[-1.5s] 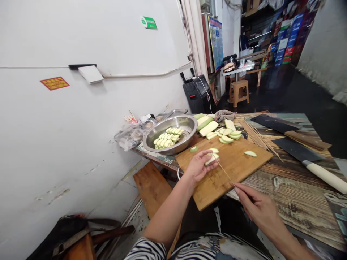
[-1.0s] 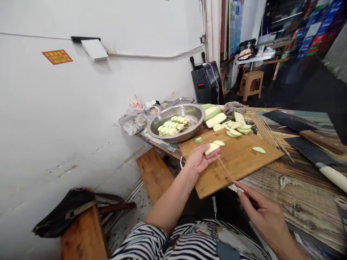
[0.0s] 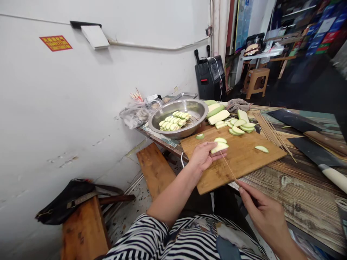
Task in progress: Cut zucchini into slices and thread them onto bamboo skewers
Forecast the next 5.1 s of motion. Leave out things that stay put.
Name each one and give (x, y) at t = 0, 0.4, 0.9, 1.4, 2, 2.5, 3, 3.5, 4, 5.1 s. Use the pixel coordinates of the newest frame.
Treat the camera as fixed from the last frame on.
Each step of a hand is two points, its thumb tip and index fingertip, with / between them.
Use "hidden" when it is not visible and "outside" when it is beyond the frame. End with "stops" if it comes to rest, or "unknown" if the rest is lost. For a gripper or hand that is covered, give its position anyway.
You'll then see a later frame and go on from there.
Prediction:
bamboo skewer: (233, 175) (234, 177) (233, 176) (236, 182) (237, 181) (233, 174) (231, 171) (231, 173) (232, 173) (230, 168)
zucchini slice: (220, 147) (222, 147) (223, 145) (225, 147) (223, 146) (226, 146) (222, 148) (220, 148) (222, 149) (228, 154)
left hand: (217, 144)/(218, 143) (220, 143)/(221, 143) (220, 140)/(223, 140) (223, 142)/(225, 142) (219, 140)/(223, 141) (223, 141)/(225, 141) (221, 142)/(223, 142) (218, 142)/(222, 143) (220, 143)/(224, 143) (225, 146)/(227, 147)
right hand: (241, 192)/(236, 182) (238, 185)/(230, 184) (233, 180)/(229, 180) (233, 176)/(226, 174) (233, 173)/(227, 175) (232, 172)/(225, 170) (231, 176)/(225, 173) (233, 181)/(227, 175) (232, 179)/(228, 175) (230, 172)/(225, 170)

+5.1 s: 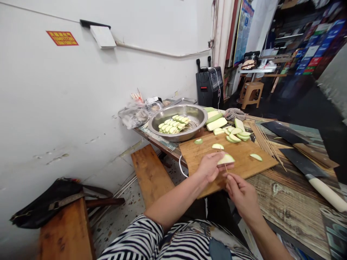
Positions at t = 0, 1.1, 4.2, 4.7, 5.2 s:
bamboo skewer: (227, 173) (235, 170) hidden hidden (264, 194)
zucchini slice: (226, 160) (235, 159) hidden hidden hidden
zucchini slice: (218, 146) (218, 146) (210, 149) stops
left hand: (223, 152)/(225, 153) (235, 159)/(236, 159) (216, 145)/(213, 141) (221, 138)/(222, 131) (220, 141)/(223, 135)
right hand: (227, 177)/(222, 176) (236, 178)/(231, 174) unknown

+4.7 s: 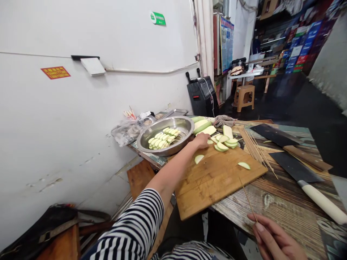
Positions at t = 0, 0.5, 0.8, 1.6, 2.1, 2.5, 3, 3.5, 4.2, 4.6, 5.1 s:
bamboo skewer: hidden (251, 209) (251, 209) (249, 211) (248, 209) (249, 209) (212, 194) (236, 189) (221, 200) (217, 196) (213, 191)
zucchini slice: (199, 158) (199, 158) (199, 158) (212, 159) stops
zucchini slice: hidden hidden hidden hidden (200, 158) (196, 164) (207, 187) (207, 175) (204, 165) (200, 163) (199, 164)
zucchini slice: (210, 142) (208, 147) (210, 147) (211, 152) (210, 155) stops
left hand: (210, 147)/(211, 140) (207, 151)/(211, 144) (209, 150)/(211, 144) (212, 157)/(215, 150) (202, 162)/(200, 158) (198, 170)/(199, 159) (197, 164)/(202, 167) (211, 183)/(210, 173) (204, 165)/(208, 165) (197, 161)/(201, 161) (198, 163)/(202, 163)

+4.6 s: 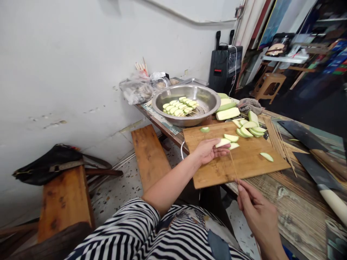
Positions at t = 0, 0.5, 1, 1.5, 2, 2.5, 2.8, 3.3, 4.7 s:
bamboo skewer: (237, 178) (233, 173) (232, 172) (233, 172) (232, 175) (232, 178) (229, 173) (230, 168) hidden
right hand: (239, 188)/(235, 180) (237, 187)/(233, 179) (237, 186)/(233, 178) (236, 184)/(231, 177) (233, 180)/(226, 177) (234, 176)/(227, 177) (228, 175)/(226, 168) (231, 175)/(228, 166) unknown

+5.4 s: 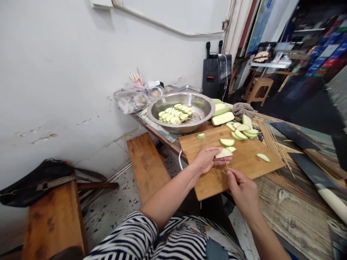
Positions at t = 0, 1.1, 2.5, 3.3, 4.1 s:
bamboo skewer: (228, 170) (235, 173) (238, 175) (236, 176) (247, 173)
zucchini slice: (224, 153) (235, 154) (237, 157) (237, 159) (251, 161)
left hand: (222, 150)/(227, 151) (233, 153)/(237, 153) (233, 148)/(239, 151) (237, 152)/(239, 156) (246, 164)/(246, 153)
right hand: (227, 172)/(224, 170) (236, 179)/(233, 173) (239, 184)/(231, 177) (236, 184)/(229, 178) (247, 182)/(243, 172)

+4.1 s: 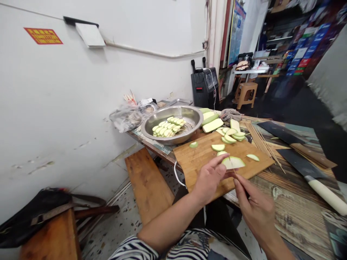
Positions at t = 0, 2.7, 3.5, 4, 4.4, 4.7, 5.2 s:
bamboo skewer: (235, 174) hidden (263, 196) (247, 184) (232, 180) stops
zucchini slice: (218, 147) hidden hidden (221, 142) (213, 136) (209, 138) (211, 139)
left hand: (226, 165)/(230, 155) (270, 149)/(273, 140) unknown

